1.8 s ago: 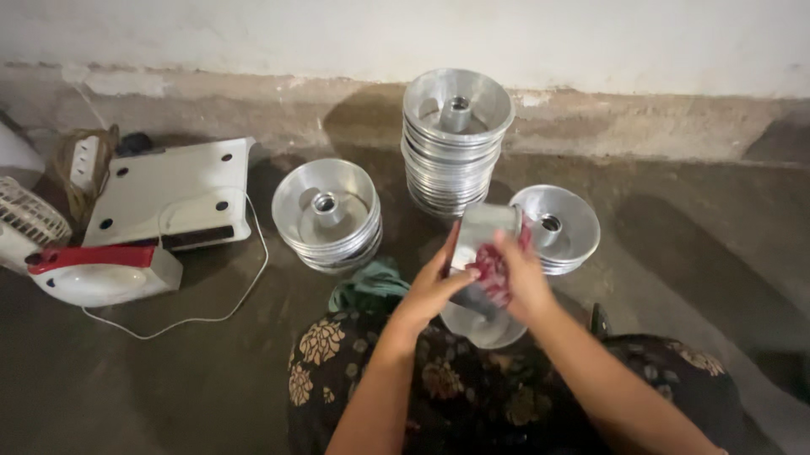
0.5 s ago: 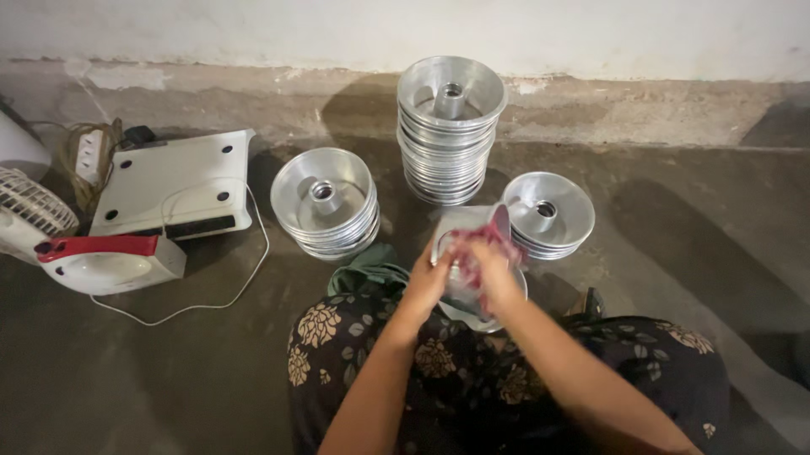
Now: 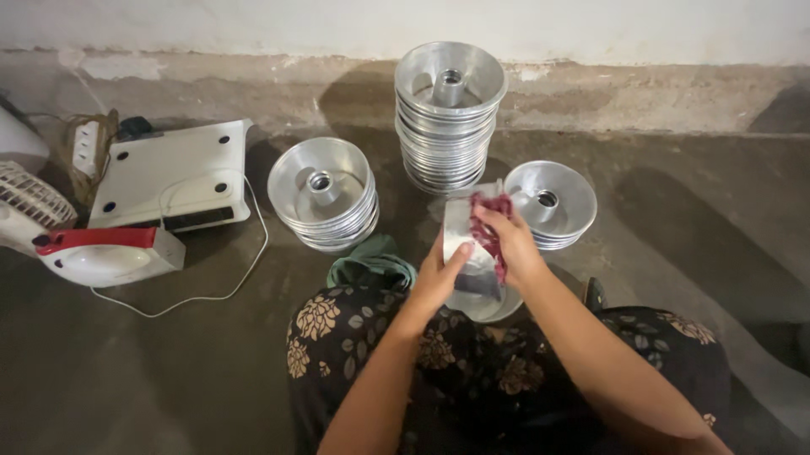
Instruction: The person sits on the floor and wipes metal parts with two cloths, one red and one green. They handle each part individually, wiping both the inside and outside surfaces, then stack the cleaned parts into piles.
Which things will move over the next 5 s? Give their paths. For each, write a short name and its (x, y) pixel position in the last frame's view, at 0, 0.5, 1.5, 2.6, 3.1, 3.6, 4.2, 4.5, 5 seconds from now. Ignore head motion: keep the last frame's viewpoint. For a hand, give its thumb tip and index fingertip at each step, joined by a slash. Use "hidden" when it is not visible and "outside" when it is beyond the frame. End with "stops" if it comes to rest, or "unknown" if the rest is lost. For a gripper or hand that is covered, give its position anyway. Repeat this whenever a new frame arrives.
aluminium tube cake pan: (473, 240) (468, 235) (465, 244) (472, 243) (455, 243) (450, 239) (466, 255) (458, 234) (452, 231)
red patterned cloth: (491, 230) (484, 245) (446, 278) (481, 256) (475, 200) (473, 192) (493, 215) (526, 226) (492, 225)
left hand: (462, 245)/(451, 219) (438, 230)/(441, 208) (421, 220)/(422, 204) (464, 244)/(477, 231) (455, 243)/(464, 248) (458, 238)/(463, 250) (495, 264)/(480, 267) (405, 226)/(419, 218) (445, 236)/(448, 238)
right hand: (485, 216)/(481, 208) (464, 243)/(460, 232) (432, 300)/(430, 279) (480, 255)/(502, 215) (473, 247)/(468, 218) (476, 218)/(471, 196) (492, 188)/(483, 187) (540, 204)/(520, 195) (463, 263)/(458, 238)

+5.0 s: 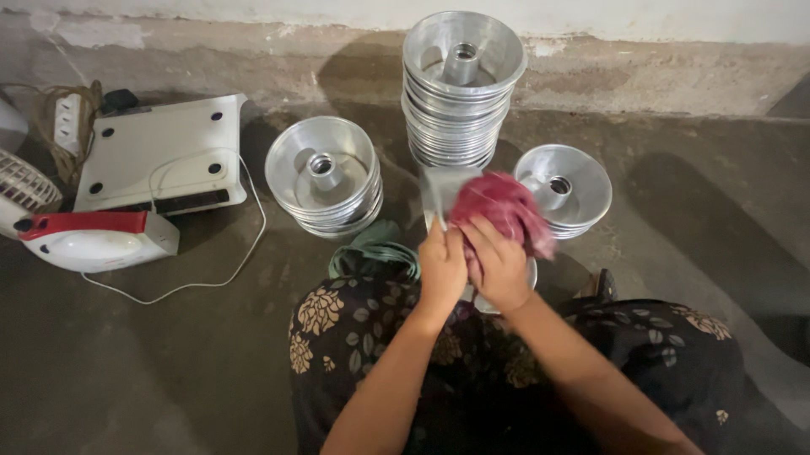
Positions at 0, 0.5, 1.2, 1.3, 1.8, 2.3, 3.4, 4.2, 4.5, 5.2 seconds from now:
aluminium tube cake pan: (458, 217) (453, 228) (486, 232) (466, 225) (472, 245) (493, 233) (487, 250) (377, 154) (307, 145) (308, 152)
red patterned cloth: (500, 212) (508, 220) (526, 271) (521, 260) (510, 193) (557, 213) (527, 225) (518, 255) (566, 246) (585, 239)
left hand: (451, 223)/(454, 225) (415, 220)/(429, 216) (456, 232)/(468, 233) (434, 223)/(449, 219) (537, 277)/(518, 274) (421, 224)/(444, 211) (447, 229)/(461, 230) (436, 189)/(419, 188) (358, 176)/(345, 169) (490, 193)/(476, 179)
right hand: (469, 251)/(464, 225) (498, 255)/(494, 225) (533, 221)/(507, 221) (550, 223)/(517, 214) (520, 188)/(511, 171) (584, 211)/(557, 187) (514, 259)/(501, 246) (554, 206)/(527, 205) (602, 196)/(573, 189) (583, 201)/(599, 196)

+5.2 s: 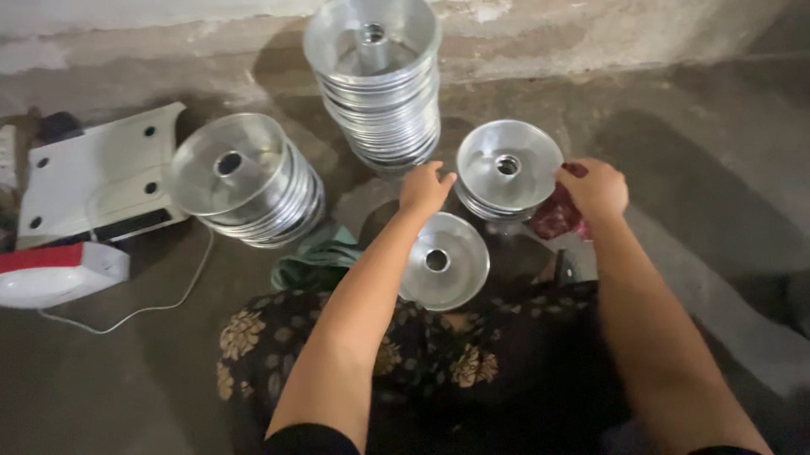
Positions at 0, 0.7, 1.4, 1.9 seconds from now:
red patterned cloth: (559, 212) (552, 221) (508, 213) (524, 210)
aluminium tube cake pan: (509, 164) (513, 158) (417, 183) (405, 240)
left hand: (456, 174)/(442, 161) (458, 160)/(450, 152) (396, 215)/(364, 155) (408, 267)/(379, 184)
right hand: (553, 173)/(570, 165) (547, 176)/(555, 175) (528, 165)/(528, 166) (560, 158)/(562, 166)

